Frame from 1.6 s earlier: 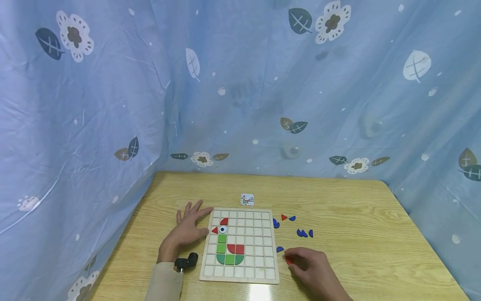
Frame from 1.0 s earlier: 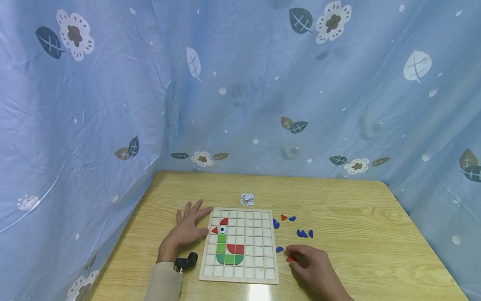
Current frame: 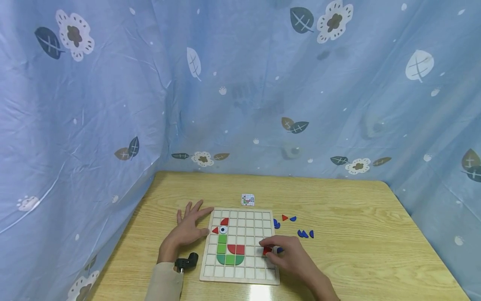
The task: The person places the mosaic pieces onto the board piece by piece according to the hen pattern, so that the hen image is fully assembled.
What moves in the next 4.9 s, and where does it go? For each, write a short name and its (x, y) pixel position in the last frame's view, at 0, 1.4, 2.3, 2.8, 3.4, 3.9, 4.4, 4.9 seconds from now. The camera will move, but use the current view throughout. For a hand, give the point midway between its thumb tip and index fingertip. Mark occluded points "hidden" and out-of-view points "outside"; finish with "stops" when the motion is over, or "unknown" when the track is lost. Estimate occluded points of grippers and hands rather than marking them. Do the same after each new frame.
red quarter-circle piece: (267, 250) (248, 249) stops
right hand: (265, 251) (248, 250) (293, 239) (285, 218) (284, 219) (282, 220) (280, 221) (283, 224)

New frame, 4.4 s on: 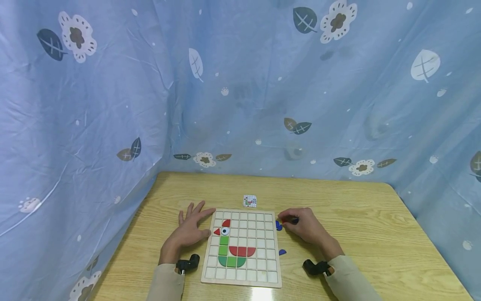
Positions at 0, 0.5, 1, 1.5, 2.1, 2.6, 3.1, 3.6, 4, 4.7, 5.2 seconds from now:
red triangle piece: (284, 220) (287, 225) (264, 253) (236, 268) (230, 275) stops
right hand: (282, 223) (286, 226) (263, 254) (233, 272) (228, 275) (228, 280) (255, 273) (292, 271) (290, 265) (281, 253) (281, 250)

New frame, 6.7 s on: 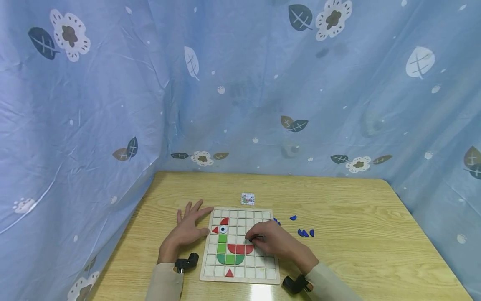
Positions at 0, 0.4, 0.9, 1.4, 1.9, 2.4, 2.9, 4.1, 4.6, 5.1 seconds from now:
blue semicircle piece: (293, 218) (293, 218) (293, 218) (293, 218) (293, 218) (293, 218) (293, 218) (293, 218) (291, 217) (270, 226)
right hand: (250, 242) (248, 244) (246, 245) (257, 240) (291, 238) (308, 233) (304, 220) (293, 218) (292, 218) (272, 227)

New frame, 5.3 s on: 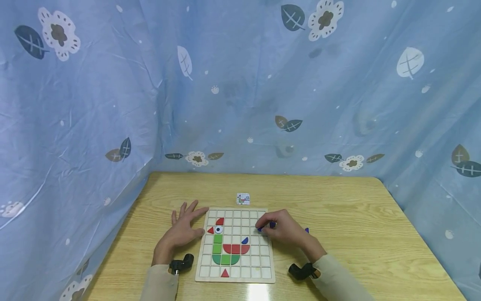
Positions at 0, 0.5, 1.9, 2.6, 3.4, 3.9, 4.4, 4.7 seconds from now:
blue semicircle piece: (307, 230) (307, 230) (307, 230) (307, 230) (304, 229) (299, 227) (272, 230) (264, 230)
right hand: (261, 231) (253, 234) (280, 235) (311, 234) (306, 232) (301, 229) (274, 230) (264, 230)

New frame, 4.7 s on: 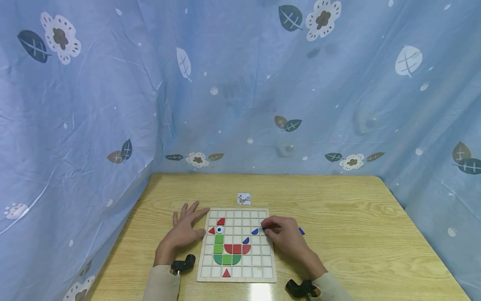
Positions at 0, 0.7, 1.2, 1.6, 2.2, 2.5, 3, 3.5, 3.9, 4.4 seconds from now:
blue semicircle piece: (302, 232) (302, 232) (302, 232) (302, 232) (302, 232) (302, 232) (299, 230) (288, 233) (272, 236) (263, 240)
right hand: (265, 230) (261, 232) (265, 231) (292, 232) (306, 234) (302, 233) (301, 234) (291, 234) (274, 238) (262, 242)

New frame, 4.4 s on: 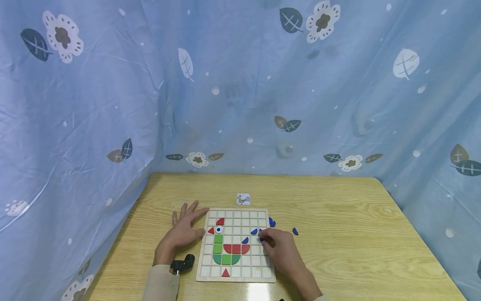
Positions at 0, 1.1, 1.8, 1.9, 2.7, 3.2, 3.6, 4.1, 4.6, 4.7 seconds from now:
blue semicircle piece: (295, 232) (295, 232) (295, 232) (295, 232) (295, 232) (295, 232) (295, 229) (291, 229) (283, 236) (279, 239)
right hand: (262, 242) (274, 239) (265, 243) (267, 242) (315, 237) (306, 234) (297, 229) (293, 230) (284, 237) (279, 240)

